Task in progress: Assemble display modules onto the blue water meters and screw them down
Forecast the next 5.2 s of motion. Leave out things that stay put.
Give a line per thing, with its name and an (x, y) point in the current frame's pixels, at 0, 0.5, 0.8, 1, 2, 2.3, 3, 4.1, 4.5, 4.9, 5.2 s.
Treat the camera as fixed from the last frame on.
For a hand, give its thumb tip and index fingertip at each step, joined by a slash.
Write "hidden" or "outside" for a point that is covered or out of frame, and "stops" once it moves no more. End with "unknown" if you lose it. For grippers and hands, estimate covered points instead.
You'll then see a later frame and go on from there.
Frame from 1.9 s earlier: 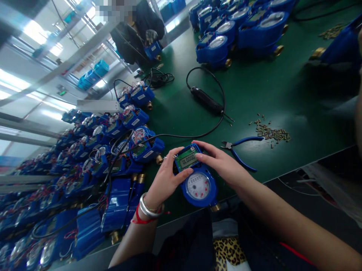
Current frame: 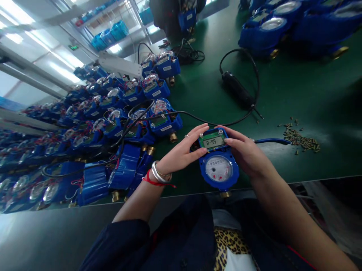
left hand: (209, 151)/(214, 129) (208, 150)/(203, 132) (202, 150)/(197, 133) (194, 148)/(194, 142) (191, 144)/(195, 145) (199, 148)/(201, 145) (200, 149)/(201, 149) (206, 154)/(214, 147) (209, 154)/(217, 150) stops

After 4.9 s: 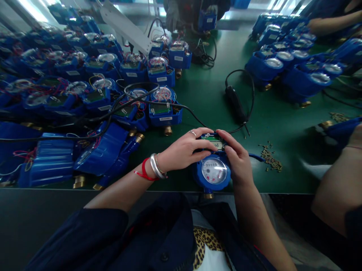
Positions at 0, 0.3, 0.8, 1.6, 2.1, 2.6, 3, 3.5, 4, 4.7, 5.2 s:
left hand: (209, 153)/(218, 152) (207, 154)/(217, 150) (207, 153)/(204, 132) (206, 153)/(202, 133) (205, 151)/(204, 132) (207, 151)/(206, 133) (206, 152)/(207, 131) (208, 151)/(209, 132) (207, 151)/(207, 133) (203, 150)/(202, 132) (206, 152)/(205, 133)
right hand: (226, 147)/(219, 133) (224, 147)/(217, 133) (223, 148)/(217, 134) (222, 147)/(217, 135) (212, 148)/(214, 132) (215, 148)/(217, 131) (232, 141)/(221, 130) (236, 140)/(227, 129) (228, 145)/(226, 129) (236, 140)/(227, 129) (217, 153)/(218, 130)

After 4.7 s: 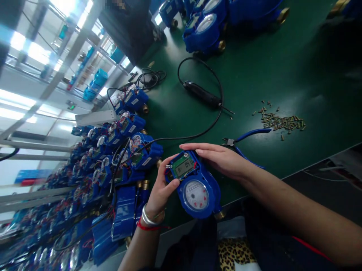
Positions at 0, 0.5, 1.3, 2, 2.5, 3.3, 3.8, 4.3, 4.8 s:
blue water meter with LCD display: (195, 187) (194, 188) (191, 189) (189, 192) (190, 192) (192, 190) (191, 192) (192, 190) (195, 189)
left hand: (178, 179)/(173, 158) (180, 181)/(176, 158) (171, 180)/(171, 176) (176, 186)/(169, 165) (178, 184)/(173, 165) (168, 181)/(169, 175) (165, 176)/(169, 175) (167, 177)/(168, 171) (173, 174)/(175, 172)
right hand: (197, 152)/(183, 147) (188, 177)/(177, 154) (186, 180)/(180, 155) (186, 181)/(180, 155) (184, 184)/(179, 158) (187, 177)/(184, 153) (186, 179)/(178, 157) (190, 176)/(184, 152) (190, 175)/(184, 152)

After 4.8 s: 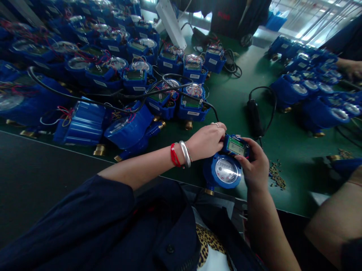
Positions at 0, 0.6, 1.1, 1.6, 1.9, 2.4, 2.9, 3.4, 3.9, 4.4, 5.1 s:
blue water meter with LCD display: (226, 165) (225, 164) (225, 164) (225, 164) (225, 164) (230, 163) (232, 163) (238, 164) (232, 165) (241, 164) (238, 163)
left hand: (222, 143)/(223, 143) (220, 142)/(220, 143) (218, 140)/(216, 141) (228, 149)/(234, 138) (227, 153)/(246, 138) (230, 152)/(243, 155) (228, 152)/(241, 153) (223, 151)/(239, 152) stops
right hand: (234, 154)/(242, 139) (233, 154)/(241, 139) (231, 154)/(239, 138) (231, 155)/(238, 138) (228, 155)/(237, 138) (253, 147)/(243, 138) (263, 154)/(264, 139) (246, 169)/(252, 153) (259, 166)/(254, 152) (250, 171)/(260, 152) (243, 174)/(257, 153)

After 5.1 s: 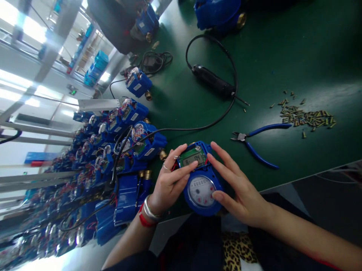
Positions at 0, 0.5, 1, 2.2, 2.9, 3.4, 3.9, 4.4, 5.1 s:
blue water meter with LCD display: (201, 182) (196, 187) (192, 189) (194, 188) (193, 184) (193, 183) (193, 191) stops
black electric screwdriver: (214, 81) (214, 81) (214, 81) (214, 81) (214, 81) (214, 81) (215, 81) (227, 15) (271, 13)
left hand: (187, 174)/(197, 163) (186, 177)/(195, 165) (184, 181)/(177, 152) (188, 179)/(173, 150) (194, 185)/(174, 146) (193, 181)/(182, 151) (191, 184)/(185, 155) (190, 185)/(178, 155) (190, 183)/(179, 156)
right hand: (211, 195)/(208, 156) (207, 189)/(206, 158) (206, 190)/(203, 159) (207, 188)/(205, 158) (207, 190)/(206, 157) (225, 167)/(215, 148) (208, 70)/(211, 70) (213, 37)/(214, 32) (233, 19)/(249, 4)

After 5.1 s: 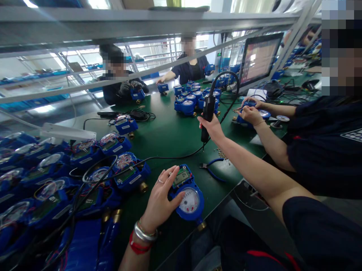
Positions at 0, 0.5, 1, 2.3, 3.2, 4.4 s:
black electric screwdriver: (208, 118) (206, 118) (209, 100) (178, 134) (175, 145) (167, 136)
left hand: (182, 191)/(179, 167) (183, 191)/(176, 165) (184, 195)/(182, 171) (179, 189)/(184, 178) stops
right hand: (199, 117)/(202, 115) (197, 120)/(201, 116) (195, 108)/(195, 105) (175, 133)/(174, 129) (177, 143)/(179, 135) (168, 162)/(160, 147)

